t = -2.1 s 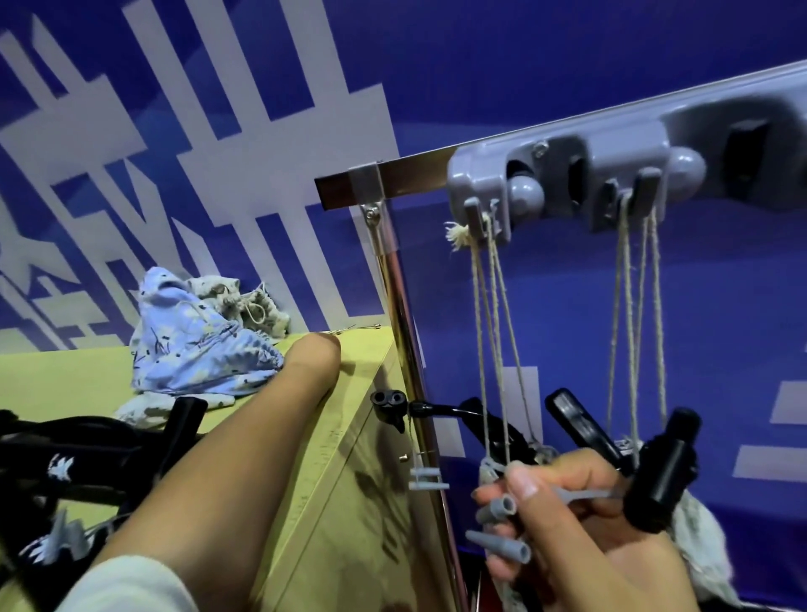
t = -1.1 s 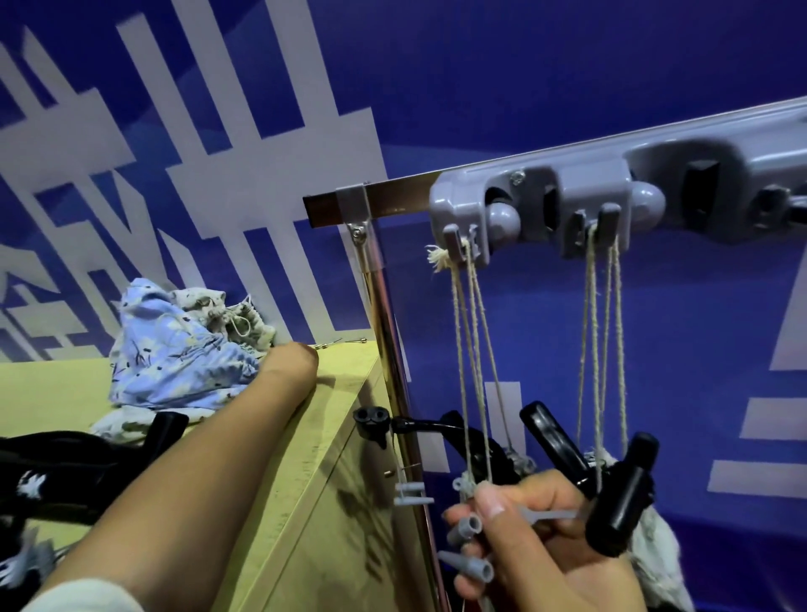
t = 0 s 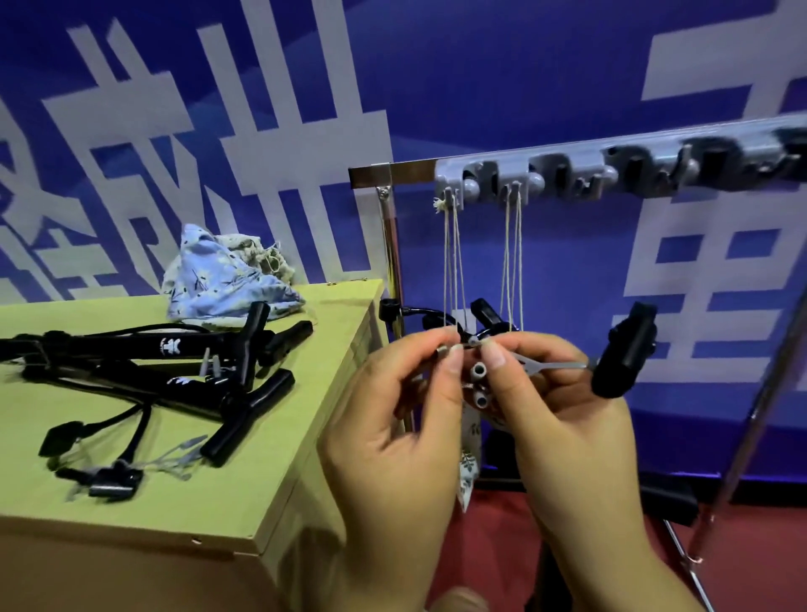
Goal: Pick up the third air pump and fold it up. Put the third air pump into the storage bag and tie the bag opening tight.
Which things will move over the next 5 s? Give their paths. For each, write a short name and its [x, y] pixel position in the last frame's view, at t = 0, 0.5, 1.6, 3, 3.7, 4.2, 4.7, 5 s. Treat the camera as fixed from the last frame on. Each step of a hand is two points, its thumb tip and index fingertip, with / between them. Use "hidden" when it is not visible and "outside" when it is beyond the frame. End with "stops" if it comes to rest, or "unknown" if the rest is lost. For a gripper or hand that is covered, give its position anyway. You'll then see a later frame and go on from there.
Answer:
black air pump with hose: [555, 486] [553, 495] [572, 490] [473, 437] [418, 300] [436, 291] [481, 243] [670, 203]
small metal inflation needle: [451, 348] [438, 352] [469, 355] [586, 328] [448, 142] [470, 161] hidden hidden
blue floral drawstring bag: [224, 280] [224, 280] [224, 280] [224, 280] [224, 280] [231, 276] [250, 119] [423, 278]
left hand: [459, 351]/[451, 324] [443, 354]/[441, 329] [461, 362]/[459, 344] [489, 349]/[474, 330] [298, 232]/[309, 261] [248, 265]/[250, 267] outside [366, 10]/[332, 109]
right hand: [488, 356]/[475, 350] [486, 347]/[480, 342] [477, 359]/[478, 356] [579, 271]/[523, 281] [405, 353]/[400, 313] [411, 361]/[421, 317] [429, 288]/[445, 272] [675, 259]/[572, 265]

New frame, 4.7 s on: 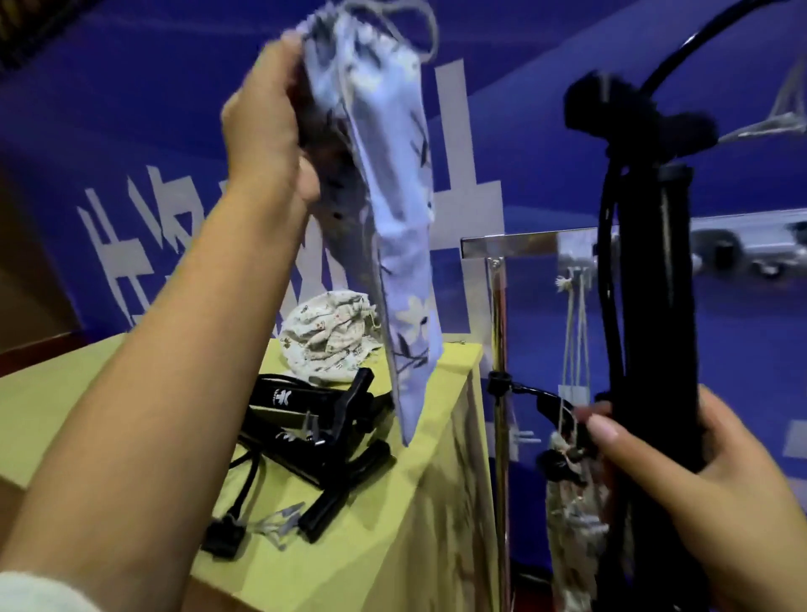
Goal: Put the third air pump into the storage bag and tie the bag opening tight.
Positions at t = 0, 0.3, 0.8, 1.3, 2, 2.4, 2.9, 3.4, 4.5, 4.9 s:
black air pump with hose: [658, 366] outside outside outside outside outside outside outside outside outside
blue floral drawstring bag: [378, 202] [639, 461] outside outside outside outside outside outside outside outside
left hand: [317, 51]/[338, 81] [551, 129]/[506, 237] outside [498, 555]/[480, 542] [461, 546]/[516, 518] [606, 556]/[686, 611] outside outside [799, 583]/[745, 527] [712, 593]/[638, 603]

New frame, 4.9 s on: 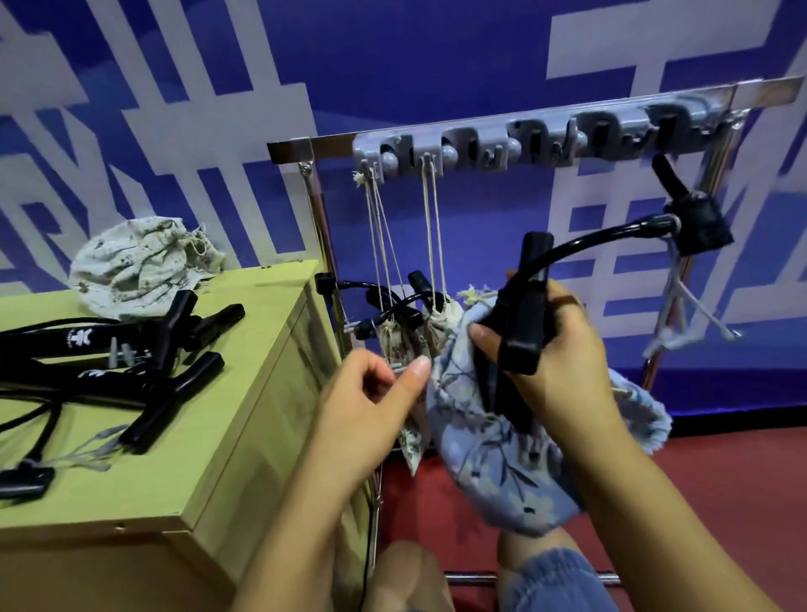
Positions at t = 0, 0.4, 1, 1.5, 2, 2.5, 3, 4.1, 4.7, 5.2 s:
black air pump with hose: [517, 366] [524, 351] [561, 332] [544, 328] [398, 384] [404, 384] [414, 397] [423, 364] [430, 370] [457, 390]
small metal inflation needle: [729, 334] [669, 302] [711, 366] [719, 293] [467, 291] [512, 304] [481, 346] hidden hidden hidden
blue floral drawstring bag: [517, 448] [529, 444] [523, 412] [505, 420] [460, 472] [456, 475] [451, 478] [438, 414] [451, 458] [507, 416]
left hand: [428, 359]/[396, 386] [480, 386]/[450, 422] [420, 402]/[421, 385] [467, 391]/[441, 324] [385, 332]/[383, 327] [404, 328]/[398, 334] [424, 344]/[410, 339] [200, 307]/[190, 291] [172, 323]/[196, 313] [437, 143]/[435, 157]
right hand: [470, 326]/[503, 298] [476, 326]/[508, 304] [530, 318]/[551, 290] [512, 329]/[530, 309] [468, 359]/[468, 335] [462, 359]/[445, 365] [459, 348]/[450, 355] [596, 256]/[581, 236] [626, 255]/[569, 280] [449, 194]/[428, 207]

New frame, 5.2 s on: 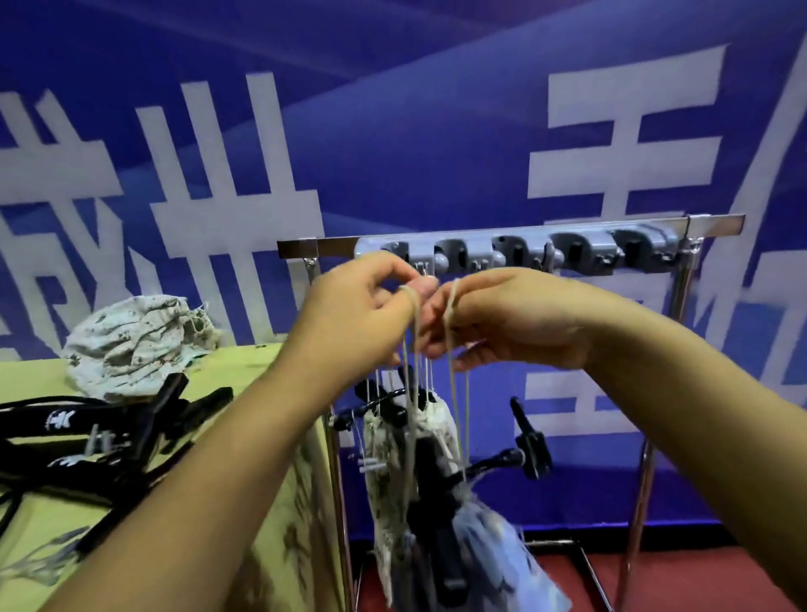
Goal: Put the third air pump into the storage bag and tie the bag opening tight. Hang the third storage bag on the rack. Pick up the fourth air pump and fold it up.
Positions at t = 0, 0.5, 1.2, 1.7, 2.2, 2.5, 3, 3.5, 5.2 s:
black air pump with hose: hidden [503, 379] [493, 354] [469, 384] hidden hidden hidden hidden [515, 413]
blue floral drawstring bag: [485, 562] [469, 520] [486, 463] [473, 478] [464, 506] stops
black air pump with hose: [57, 471] [57, 471] [57, 471] [57, 471] [57, 471] [57, 471] outside outside hidden
left hand: [426, 276]/[424, 288] [461, 264]/[484, 278] [461, 251]/[446, 266] [468, 307]/[471, 313] [163, 521]/[167, 514] outside outside outside unknown
right hand: [436, 316]/[417, 330] [436, 277]/[452, 295] [490, 239]/[501, 255] [481, 282]/[477, 302] [318, 390]/[330, 337] [135, 515]/[67, 500] [107, 419]/[105, 430] [115, 423]/[109, 444] unknown

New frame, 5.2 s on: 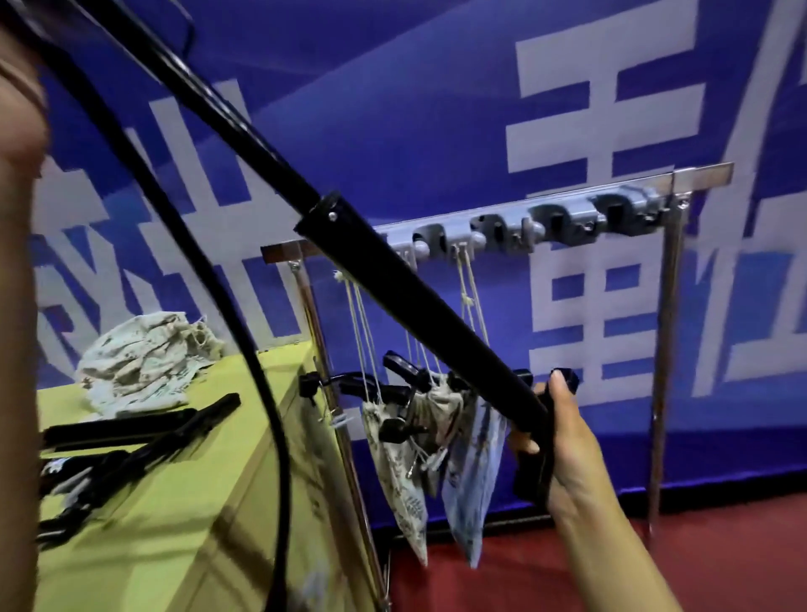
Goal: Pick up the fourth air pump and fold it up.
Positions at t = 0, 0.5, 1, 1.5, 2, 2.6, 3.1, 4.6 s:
black air pump with hose: hidden hidden hidden [409, 270] [434, 275] [467, 286] [438, 308] [563, 291]

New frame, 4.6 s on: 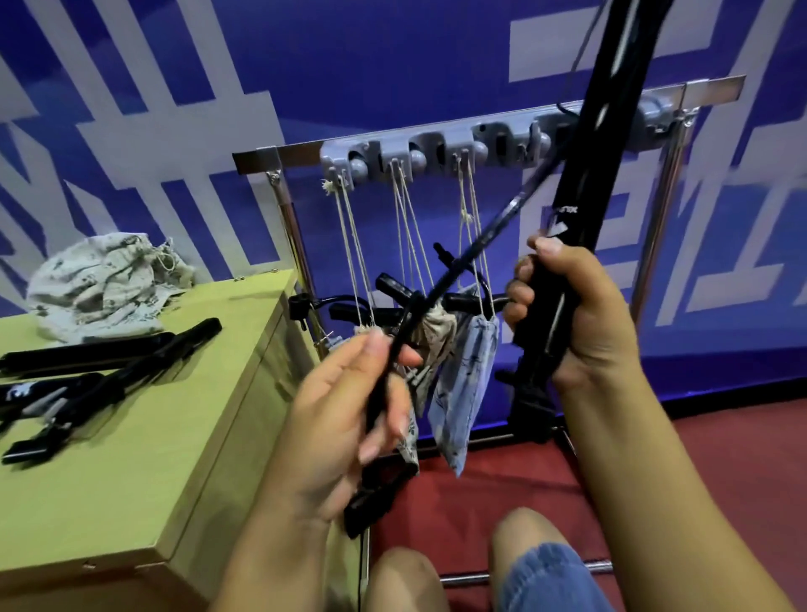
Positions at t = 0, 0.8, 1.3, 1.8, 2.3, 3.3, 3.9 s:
black air pump with hose: [586, 189] [626, 209] [591, 239] [476, 230] [453, 293] [390, 467] [386, 444]
left hand: [390, 330]/[414, 364] [483, 364]/[476, 409] [453, 413]/[457, 430] [374, 462]/[394, 442] [283, 441]/[341, 453] [425, 319]/[439, 338] [327, 343]/[306, 289]
right hand: [522, 249]/[533, 248] [552, 246]/[559, 236] [559, 214]/[567, 224] [426, 219]/[429, 194] unknown

